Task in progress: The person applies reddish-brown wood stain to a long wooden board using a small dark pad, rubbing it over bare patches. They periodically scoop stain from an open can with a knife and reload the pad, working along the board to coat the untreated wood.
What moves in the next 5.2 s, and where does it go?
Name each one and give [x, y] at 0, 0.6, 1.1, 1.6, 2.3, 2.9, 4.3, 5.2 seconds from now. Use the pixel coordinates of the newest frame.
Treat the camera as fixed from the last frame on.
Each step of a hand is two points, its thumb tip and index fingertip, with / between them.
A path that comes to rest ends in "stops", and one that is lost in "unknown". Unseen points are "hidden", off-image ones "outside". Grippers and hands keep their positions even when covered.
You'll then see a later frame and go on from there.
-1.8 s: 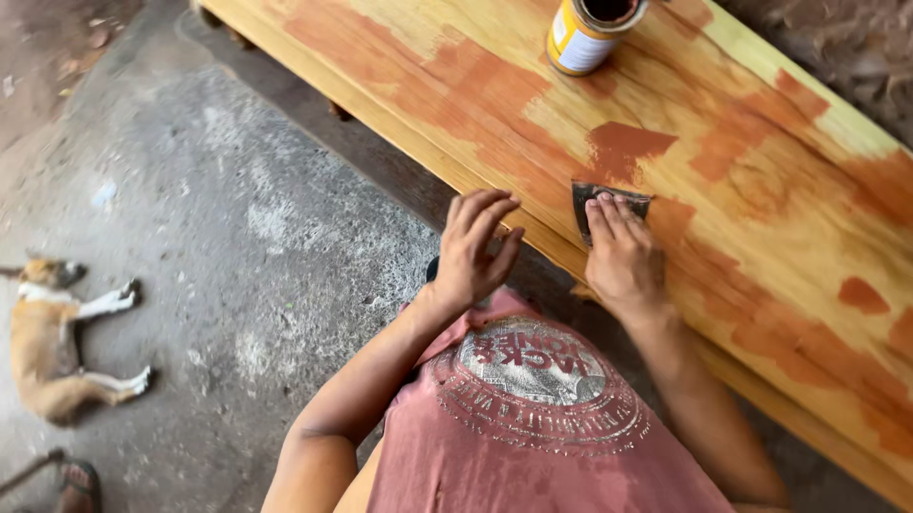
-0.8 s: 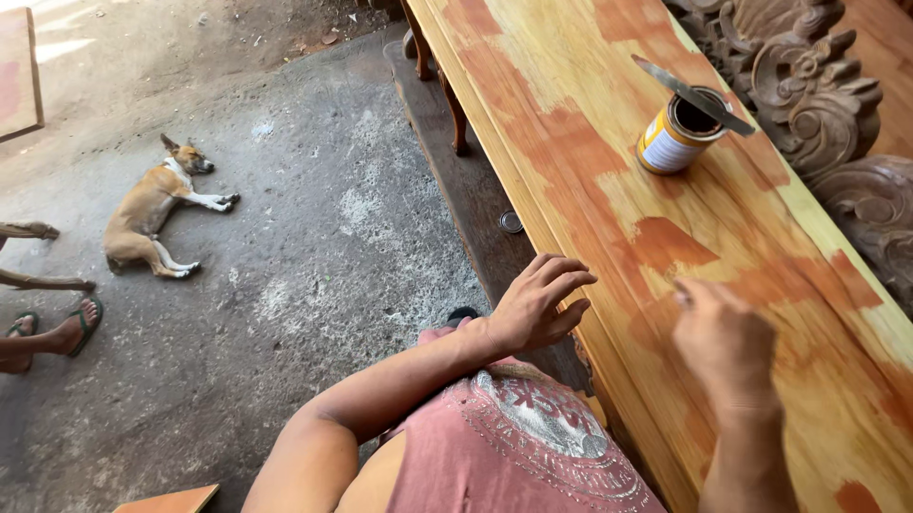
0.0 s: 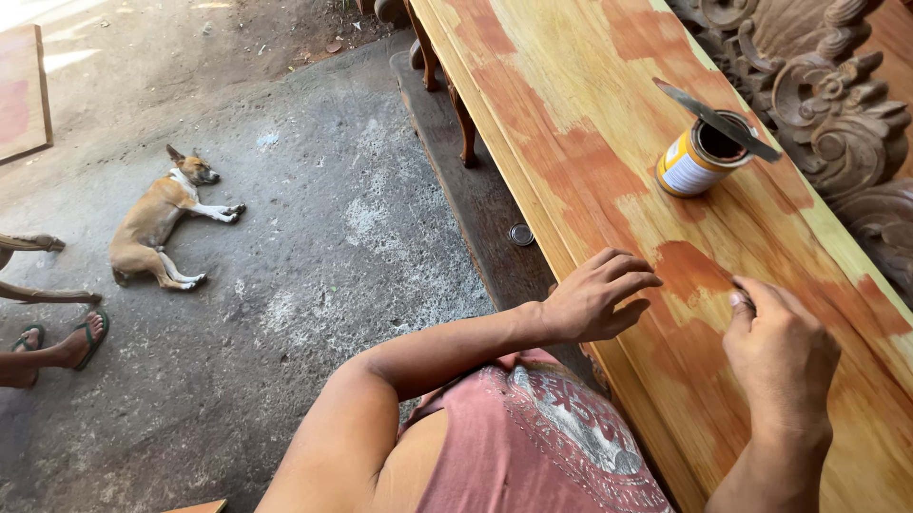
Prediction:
dark square scraper pad: [743, 296] [744, 300] [717, 294] [637, 281] [618, 269] [696, 396] outside [598, 365]
left hand: [644, 307]/[657, 282] [644, 285]/[665, 257] [622, 294]/[647, 261] [620, 290]/[631, 254] [613, 291]/[617, 246] [619, 297]/[627, 259] [610, 276]/[614, 247] [586, 381]/[603, 333]
right hand: [744, 297]/[748, 287] [718, 298]/[720, 287] [723, 316]/[722, 305] [674, 289]/[669, 275] [638, 278]/[631, 254] [720, 429]/[703, 423] outside [621, 382]/[620, 369]

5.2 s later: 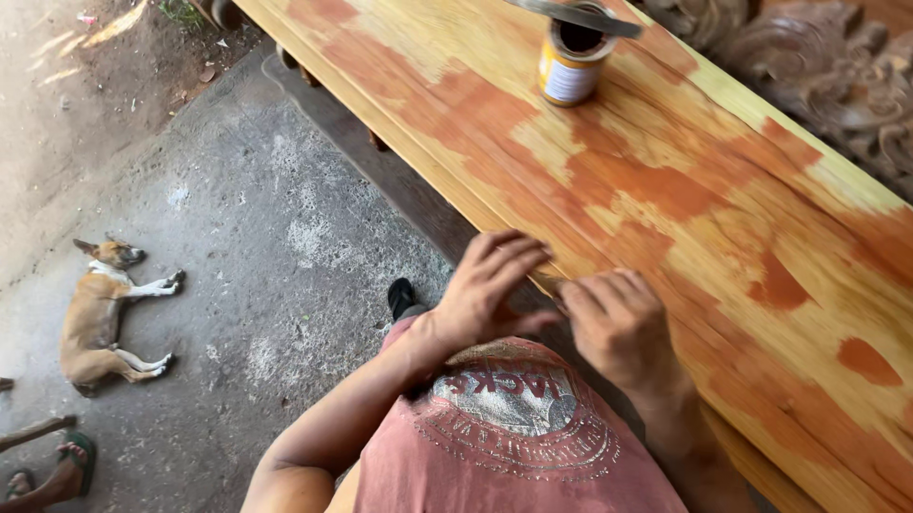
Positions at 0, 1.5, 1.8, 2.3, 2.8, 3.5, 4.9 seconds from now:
dark square scraper pad: [553, 291] [317, 96] [326, 76] [318, 4] outside outside outside
open yellow can of stain: [575, 57] [570, 77] [532, 68] [415, 6] outside stops
narrow metal knife: [573, 16] [557, 21] [516, 7] outside outside outside outside
left hand: [548, 311]/[545, 258] [299, 109]/[291, 88] [293, 71]/[302, 67] [288, 4]/[295, 5] outside outside outside
right hand: [580, 298]/[575, 286] [555, 89]/outside [516, 76]/[545, 18] [430, 7]/outside [437, 28]/outside [433, 63]/[428, 28] [415, 46]/[412, 6]

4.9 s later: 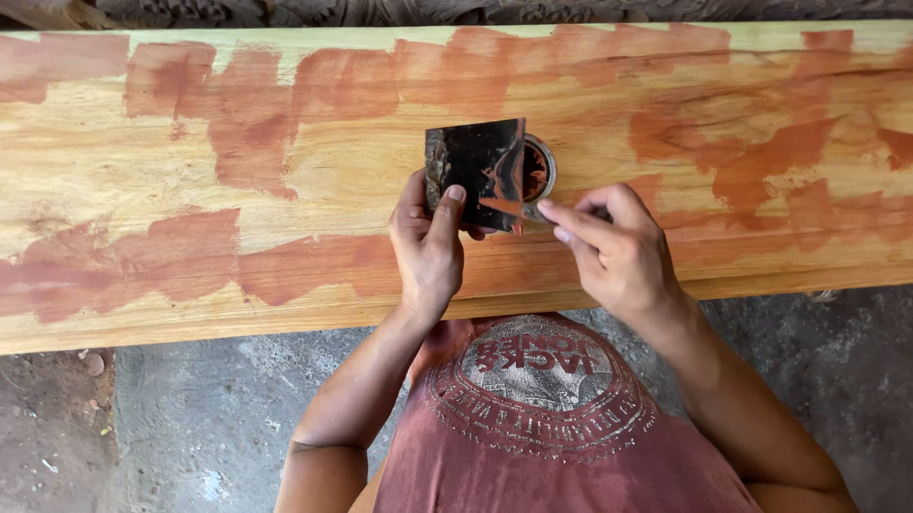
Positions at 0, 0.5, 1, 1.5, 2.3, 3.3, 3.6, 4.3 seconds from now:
dark square scraper pad: [475, 174] [455, 164] [448, 149] [448, 154] [471, 186] [469, 238] [469, 221] [347, 202]
narrow metal knife: [535, 212] [552, 186] [540, 206] [559, 181] [546, 189] [548, 191] [566, 174] [629, 195]
left hand: [455, 188]/[461, 177] [441, 180]/[444, 174] [445, 175]/[435, 169] [443, 179]/[435, 167] [458, 206]/[456, 189] [467, 237]/[447, 247] [457, 222]/[441, 232] [342, 232]/[328, 221]
right hand: [562, 225]/[547, 199] [568, 219]/[560, 193] [561, 224]/[557, 194] [580, 209]/[574, 181] [580, 194]/[558, 181] [571, 210]/[557, 187] [576, 200]/[564, 178] [648, 201]/[650, 189]

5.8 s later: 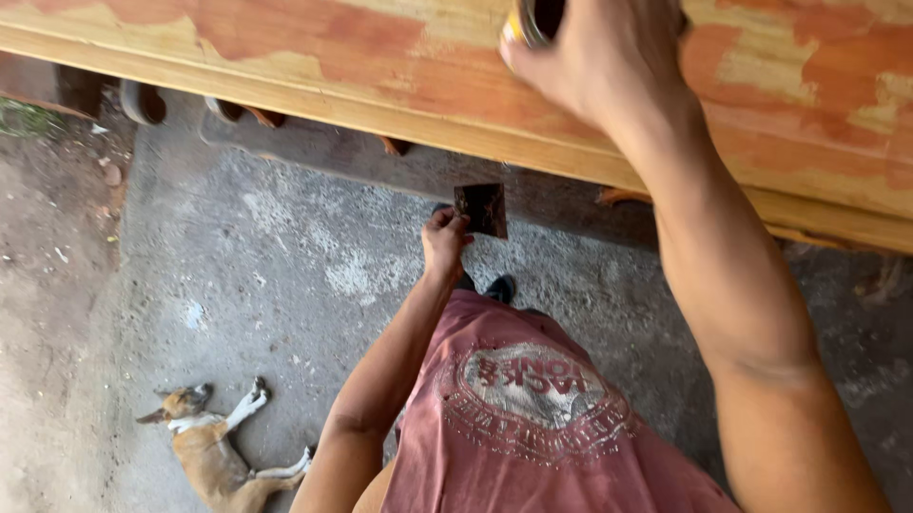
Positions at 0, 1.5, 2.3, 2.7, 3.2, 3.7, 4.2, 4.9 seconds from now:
dark square scraper pad: [481, 209] [529, 196] [529, 196] [529, 196] [529, 196] [529, 196] [529, 196] hidden
long wooden board: [499, 64] [499, 64] outside [518, 55] [618, 71] outside outside [749, 141]
left hand: [464, 209]/[467, 205] [453, 185]/[453, 172] [483, 112]/[503, 119] [500, 181]/[512, 181] [495, 187]/[503, 213] outside outside unknown

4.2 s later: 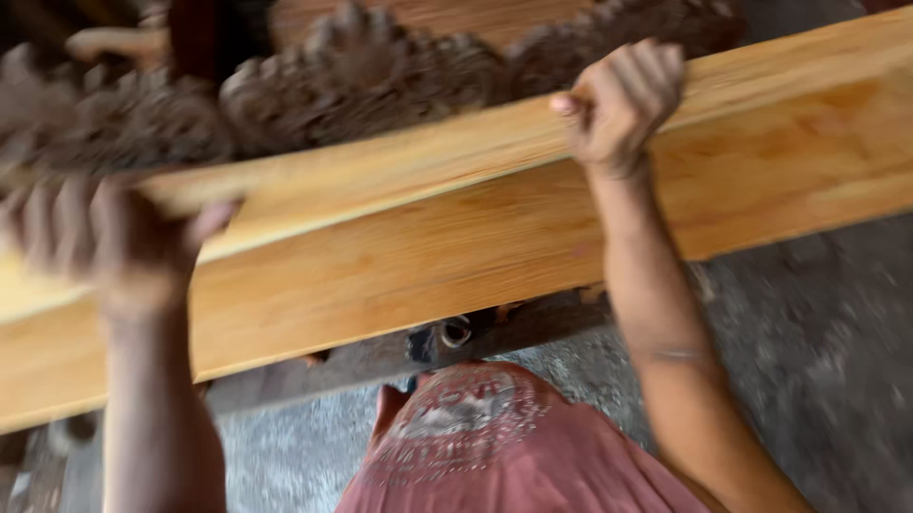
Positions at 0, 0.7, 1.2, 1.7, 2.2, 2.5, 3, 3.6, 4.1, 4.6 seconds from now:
dark square scraper pad: [419, 345] hidden hidden hidden hidden hidden hidden hidden outside outside
open yellow can of stain: [455, 333] hidden hidden hidden hidden hidden hidden hidden [476, 436] [280, 359]
long wooden board: [414, 164] [473, 164] [468, 191] [455, 228] [385, 253] [375, 294] outside stops
left hand: [232, 204]/[134, 217] [227, 180]/[153, 212] [368, 128]/[309, 141] [354, 128]/[317, 116] [418, 306]/[372, 265] [395, 362]/[366, 326] [430, 429]/[401, 398] [443, 366]/[433, 344] outside outside
right hand: [560, 108]/[593, 98] [683, 37]/[734, 101] [593, 47]/[617, 82] [537, 92]/[559, 96] [465, 291]/[467, 236] [464, 377]/[471, 328] [459, 387]/[474, 345] [452, 359]/[458, 326] [479, 445]/[469, 375] [304, 358]/[290, 283]

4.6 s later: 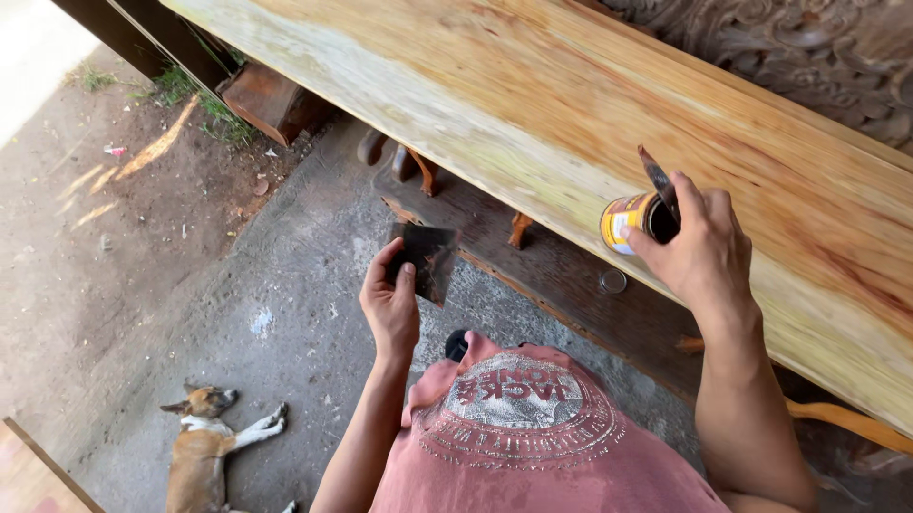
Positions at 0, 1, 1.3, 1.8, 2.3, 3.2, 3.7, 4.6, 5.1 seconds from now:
dark square scraper pad: [422, 259] [510, 134] [520, 99] [594, 104] [602, 102] [640, 103] [631, 123] [520, 130] [539, 157]
open yellow can of stain: [639, 224] [624, 93] [624, 93] [624, 93] [624, 93] [624, 93] [624, 93] [622, 140] [684, 111]
narrow metal knife: [660, 182] [698, 137] [681, 129] [687, 145] [692, 160] [660, 129] [656, 154] [648, 138] [728, 156]
left hand: [409, 264]/[395, 237] [484, 121]/[493, 123] [502, 92]/[514, 94] [566, 100]/[580, 103] [579, 107]/[587, 113] [611, 107]/[623, 107] [600, 123]/[602, 125] [493, 124]/[504, 125] [524, 146]/[523, 159]
right hand: [628, 236]/[678, 175] [713, 182]/[723, 150] [704, 163]/[710, 143] [658, 147]/[666, 148] [734, 176]/[739, 187] [667, 177]/[680, 148] [653, 209]/[666, 179] [619, 186]/[674, 122] [596, 152]/[688, 99]

